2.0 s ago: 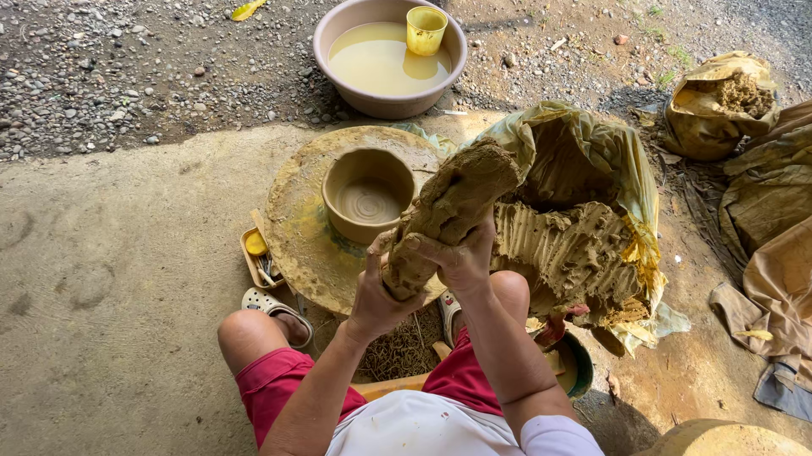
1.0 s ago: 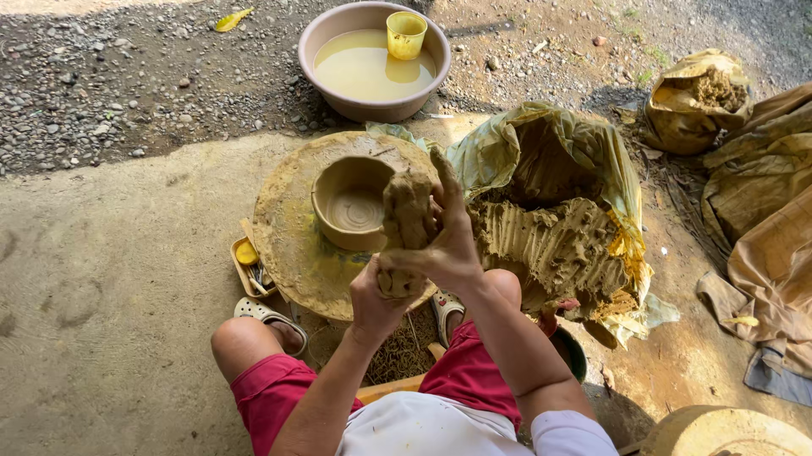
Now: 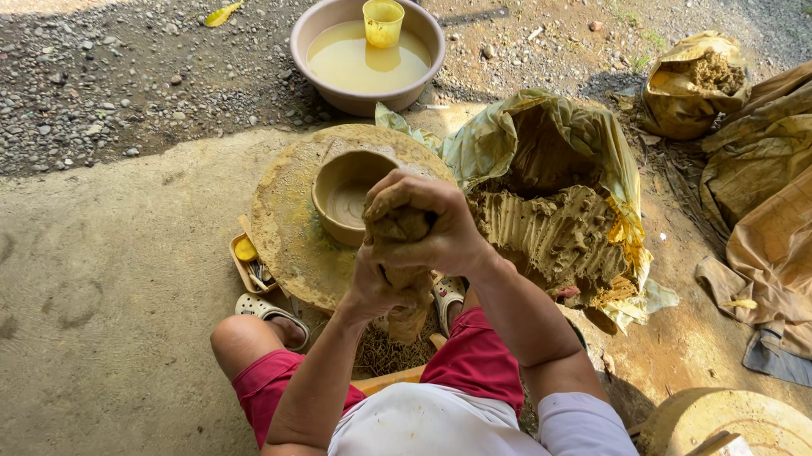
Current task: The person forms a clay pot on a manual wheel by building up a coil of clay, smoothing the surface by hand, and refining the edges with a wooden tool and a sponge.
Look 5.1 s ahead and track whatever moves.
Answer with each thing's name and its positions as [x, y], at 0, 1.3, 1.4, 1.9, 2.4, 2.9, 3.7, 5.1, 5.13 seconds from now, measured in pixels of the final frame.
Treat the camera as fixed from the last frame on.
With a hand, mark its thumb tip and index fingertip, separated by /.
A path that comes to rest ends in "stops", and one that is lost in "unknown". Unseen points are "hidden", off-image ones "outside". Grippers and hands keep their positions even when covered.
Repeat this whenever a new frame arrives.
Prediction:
thick clay coil: [405, 253] [410, 208] [407, 221] [426, 250] [427, 218] [476, 201] [505, 197] [440, 178] [441, 179]
round pottery wheel: [348, 225] [348, 225] [348, 225] [348, 225] [348, 225] [352, 211] stops
clay pot: [349, 195] [349, 195] [349, 195] [349, 195] [349, 195] [349, 195] [349, 195] [343, 141] [344, 141]
thin twig: hidden [280, 201] [280, 201] [280, 201] [280, 201] [306, 255] hidden hidden hidden
left hand: [429, 296]/[420, 238] [415, 284]/[352, 235] [421, 312]/[340, 249] [435, 299]/[428, 224] [435, 302]/[419, 234] [295, 272]/[292, 255] [149, 160]/[63, 130] [361, 229]/[365, 200] [360, 229]/[366, 200]
right hand: [376, 257]/[373, 218] [379, 196]/[421, 108] [369, 217]/[383, 156] [415, 260]/[406, 200] [419, 232]/[420, 161] [475, 200]/[504, 141] [510, 199]/[540, 146] [491, 132]/[512, 121] [493, 135]/[513, 125]

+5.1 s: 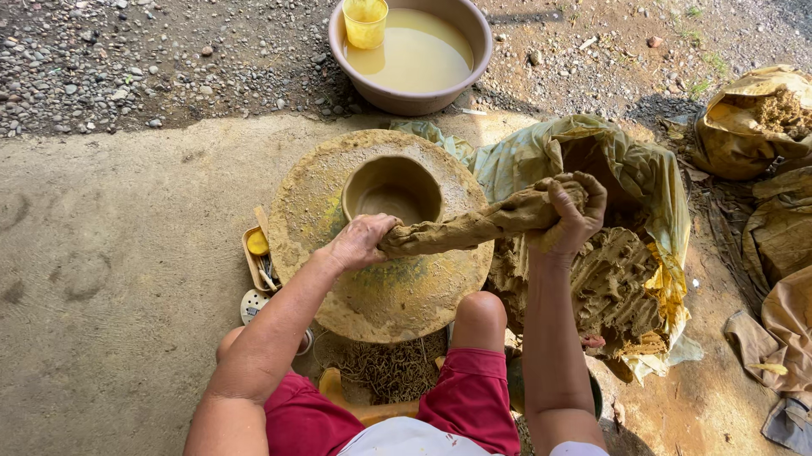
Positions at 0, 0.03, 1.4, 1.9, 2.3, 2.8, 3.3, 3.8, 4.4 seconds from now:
thick clay coil: [485, 222] [485, 222] [469, 228] [469, 221] [473, 213] [471, 207] [472, 198] [469, 197] [468, 212]
clay pot: [392, 198] [393, 197] [402, 186] stops
left hand: [387, 257]/[396, 226] [387, 257]/[397, 226] [370, 250]/[398, 203] [391, 267]/[407, 207] [393, 265]/[414, 207] [392, 252]/[418, 202] [395, 247]/[421, 203] [400, 245]/[422, 199] [404, 273]/[426, 198]
right hand: [556, 186]/[582, 177] [557, 188]/[582, 180] [547, 189]/[566, 178] [538, 174]/[555, 163] [532, 165]/[548, 154] [525, 154]/[542, 143] [523, 149]/[539, 139] [519, 146]/[535, 136] [526, 171]/[545, 165]

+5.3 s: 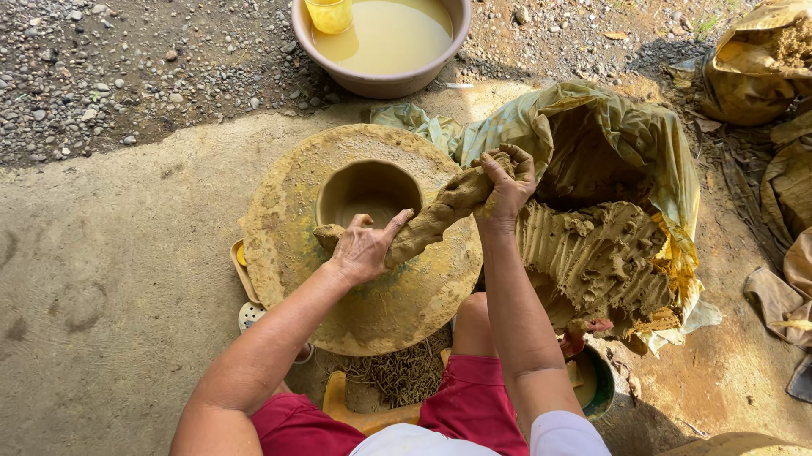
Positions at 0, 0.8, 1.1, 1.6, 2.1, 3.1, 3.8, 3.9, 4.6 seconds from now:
thick clay coil: [434, 217] [427, 225] [427, 221] [429, 214] [431, 226] [409, 247] [409, 241] [409, 244] [416, 221]
left hand: [387, 260]/[408, 204] [396, 277]/[405, 201] [387, 258]/[406, 200] [396, 253]/[407, 197] [393, 264]/[407, 202] [374, 282]/[403, 215] [383, 272]/[405, 208] [390, 281]/[409, 201] [411, 267]/[401, 187]
right hand: [487, 158]/[506, 149] [480, 167]/[495, 159] [477, 162]/[493, 155] [467, 162]/[501, 145] [469, 210]/[488, 166] [448, 236]/[460, 204] [447, 222]/[459, 191] [446, 221]/[457, 190] [443, 194]/[450, 163]

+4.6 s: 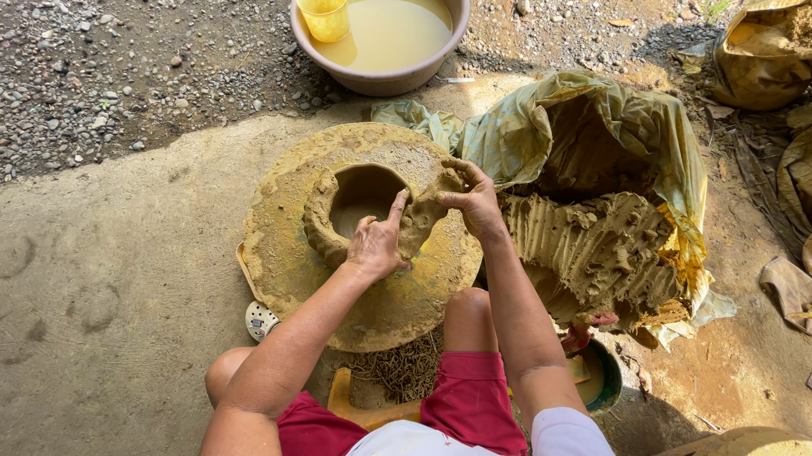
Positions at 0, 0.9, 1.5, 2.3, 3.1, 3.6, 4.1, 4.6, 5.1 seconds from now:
thick clay coil: [414, 223] [416, 212] [415, 231] [403, 236] hidden hidden hidden hidden hidden
clay pot: [364, 212] [360, 219] [362, 217] [360, 216] [356, 216] [357, 217] [355, 216] [350, 217] [348, 216]
left hand: [410, 269]/[398, 190] [404, 249]/[391, 191] [407, 274]/[399, 193] [381, 263]/[392, 205] [398, 267]/[392, 196] [400, 273]/[393, 195] [391, 268]/[395, 194] [397, 274]/[394, 192] [404, 277]/[395, 182]
right hand: [439, 196]/[446, 164] [438, 199]/[463, 181] [446, 218]/[460, 189] [415, 231]/[420, 200] [442, 236]/[469, 210] [441, 247]/[472, 231] [469, 225]/[501, 216] [449, 228]/[477, 215] [442, 246]/[473, 237]

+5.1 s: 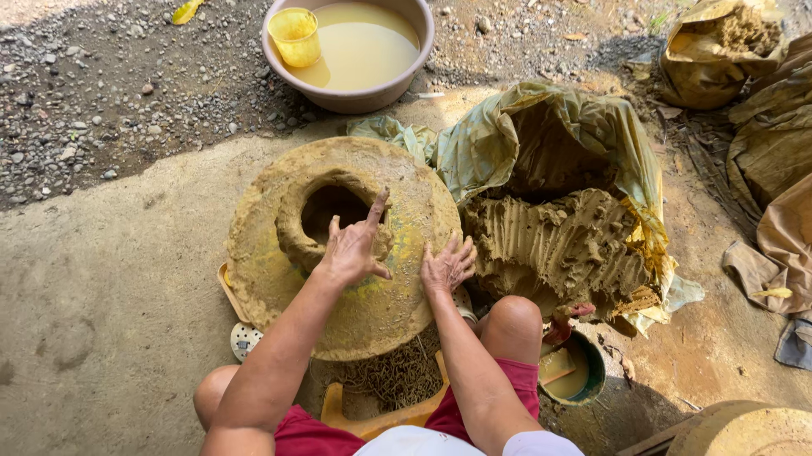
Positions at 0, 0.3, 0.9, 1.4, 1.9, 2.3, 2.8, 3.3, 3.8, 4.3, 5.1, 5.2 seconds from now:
clay pot: [334, 219] [334, 216] [338, 211] [332, 213] [334, 212] [336, 214] [340, 223] [338, 217] [343, 226] [342, 213] [350, 218] [353, 216]
left hand: [391, 276]/[378, 184] [364, 246]/[383, 198] [368, 241]/[385, 190] [373, 237]/[383, 192] [375, 266]/[384, 199] [388, 261]/[379, 186] [347, 259]/[344, 224] [364, 237]/[362, 238] [373, 243]/[351, 213] [366, 248]/[361, 229] [354, 254]/[348, 226] [354, 252]/[348, 239]
right hand: [426, 247]/[457, 236] [424, 257]/[458, 246] [441, 226]/[471, 212] [431, 250]/[465, 240] [440, 240]/[474, 227] [428, 250]/[462, 237] [413, 234]/[413, 228] [392, 256]/[396, 244] [371, 309]/[373, 306] [413, 227]/[406, 214] [417, 256]/[416, 256] [433, 231]/[427, 219]

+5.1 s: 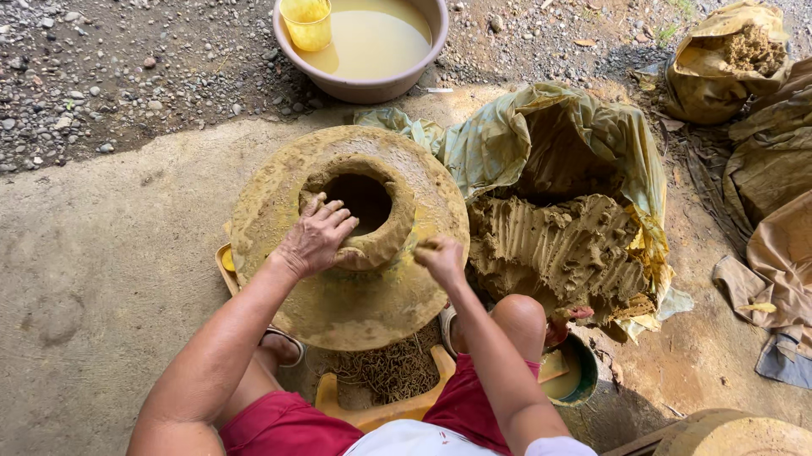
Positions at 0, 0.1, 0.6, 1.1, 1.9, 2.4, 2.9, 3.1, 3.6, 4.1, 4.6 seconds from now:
left hand: [359, 246]/[354, 218] [358, 244]/[353, 231] [387, 238]/[375, 213] [367, 232]/[365, 233] [386, 233]/[373, 224] [391, 228]/[373, 224] [313, 188]/[307, 172] [364, 236]/[361, 215] [384, 259]/[365, 218] [339, 236]/[306, 213] [358, 251]/[305, 217]
right hand: [419, 251]/[417, 251] [435, 228]/[430, 215] [405, 256]/[414, 234] [412, 226]/[416, 211] [405, 254]/[402, 237] [369, 276]/[373, 257] [365, 274]/[358, 249] [399, 267]/[383, 226] [524, 243]/[534, 244] [453, 244]/[462, 231] [379, 239]/[373, 225]

